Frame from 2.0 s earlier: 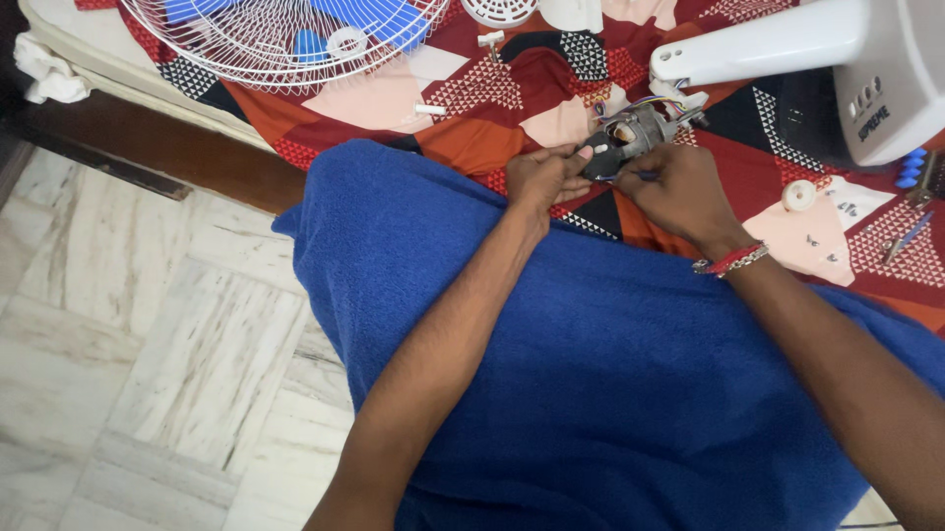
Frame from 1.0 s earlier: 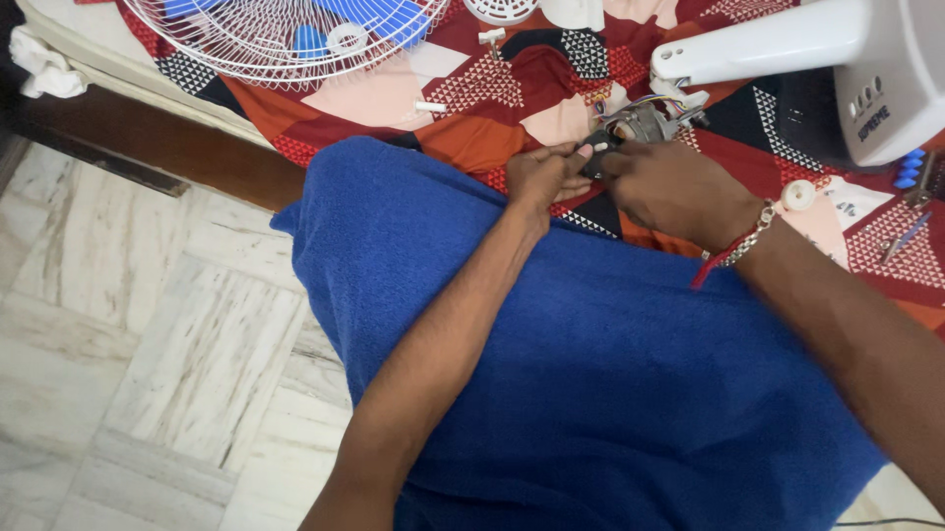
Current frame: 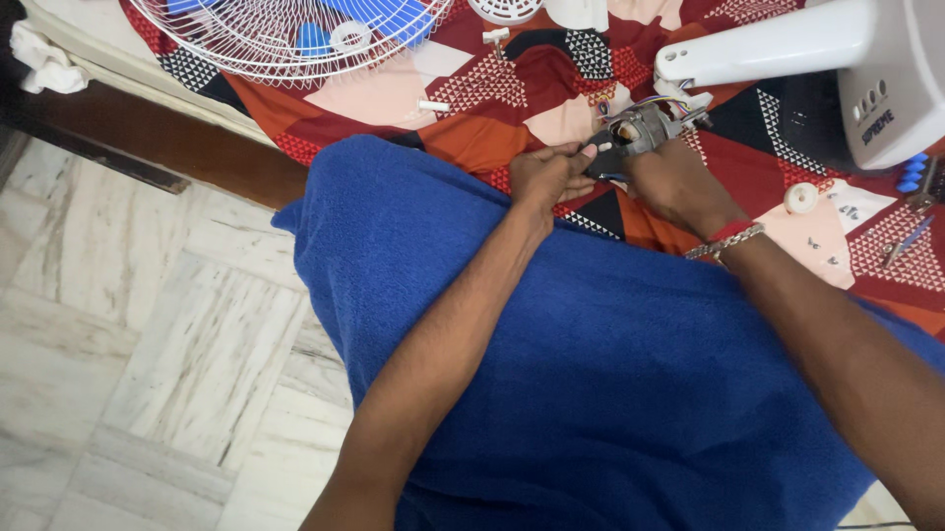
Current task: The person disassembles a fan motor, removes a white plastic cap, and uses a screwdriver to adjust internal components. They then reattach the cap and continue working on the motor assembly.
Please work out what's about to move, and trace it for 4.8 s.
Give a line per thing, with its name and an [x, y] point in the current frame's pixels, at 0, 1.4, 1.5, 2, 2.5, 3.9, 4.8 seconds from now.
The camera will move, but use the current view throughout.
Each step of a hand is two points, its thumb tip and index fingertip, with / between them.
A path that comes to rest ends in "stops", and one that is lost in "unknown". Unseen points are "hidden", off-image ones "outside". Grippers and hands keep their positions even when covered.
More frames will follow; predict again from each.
right hand: [632, 168]/[634, 175] [618, 165]/[638, 177] [616, 168]/[633, 175] [615, 189]/[629, 178] [618, 166]/[646, 201] [627, 195]/[610, 174] [627, 199]/[622, 188]

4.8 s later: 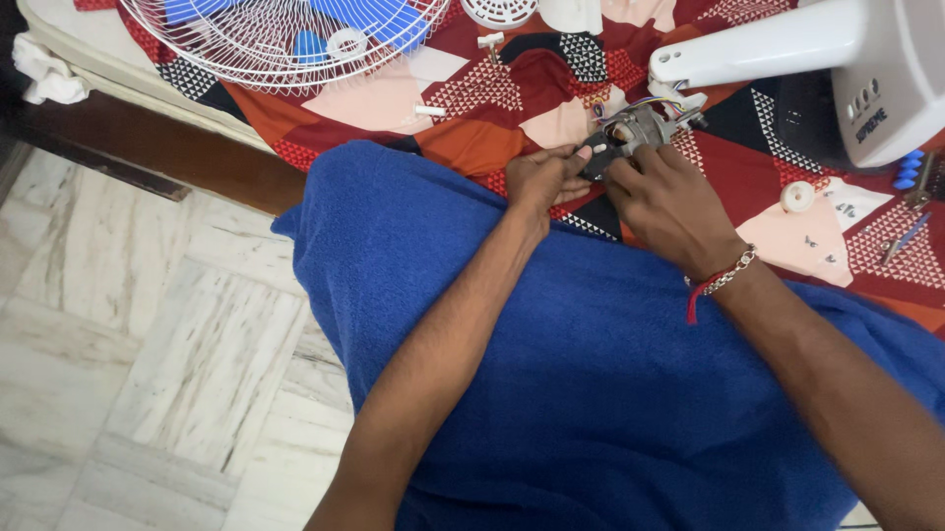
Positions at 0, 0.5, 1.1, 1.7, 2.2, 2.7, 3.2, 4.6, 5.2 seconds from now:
black gearbox cover: [598, 156] [598, 156] [597, 156] [594, 155] [593, 157] [593, 155] [593, 155] [639, 143] [764, 169]
small blue screwdriver: hidden [618, 180] [617, 185] [747, 191] [787, 198] [824, 204] hidden hidden hidden
left hand: [587, 150]/[583, 152] [585, 150]/[580, 151] [585, 151]/[579, 149] [581, 149]/[576, 148] [582, 150]/[575, 149] [581, 150]/[574, 148] [579, 150]/[573, 148] [566, 141]/[573, 150] [571, 141]/[576, 152]
right hand: [623, 199]/[618, 188] [595, 193]/[611, 174] [604, 180]/[609, 166] [711, 185]/[714, 185] [773, 226]/[791, 225] [790, 196]/[815, 212] [633, 180]/[646, 184] [632, 184]/[707, 49] [791, 145]/[770, 165]

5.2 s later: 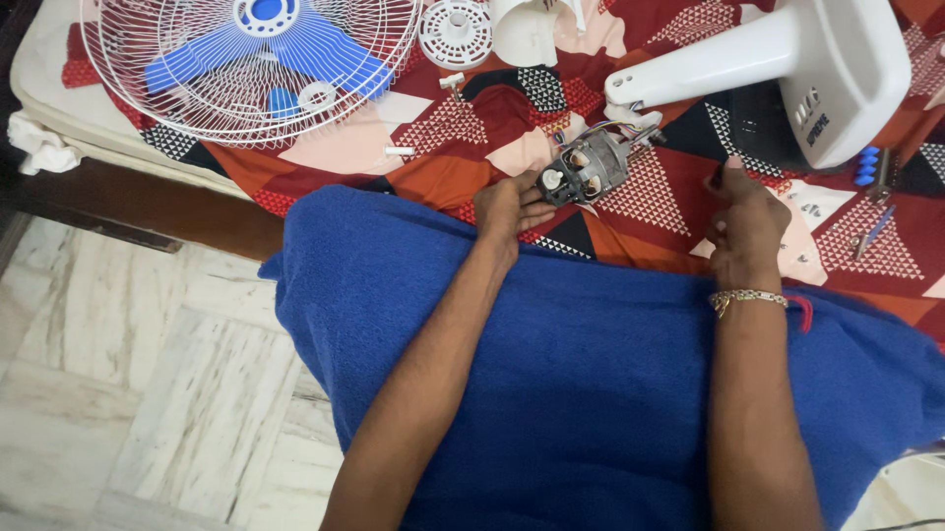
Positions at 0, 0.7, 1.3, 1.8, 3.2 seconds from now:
small blue screwdriver: hidden hidden [582, 194] [582, 187] [651, 219]
white plastic gear: [552, 178] [552, 178] [550, 176] [555, 179] [626, 173]
left hand: [533, 169]/[541, 178] [536, 166]/[539, 181] [530, 174]/[539, 177] [535, 177]/[546, 178] [577, 164]/[566, 148]
right hand: [735, 158]/[720, 178] [746, 159]/[790, 150] [570, 194]/[567, 172] [556, 180]/[566, 168] [658, 177]/[657, 198]

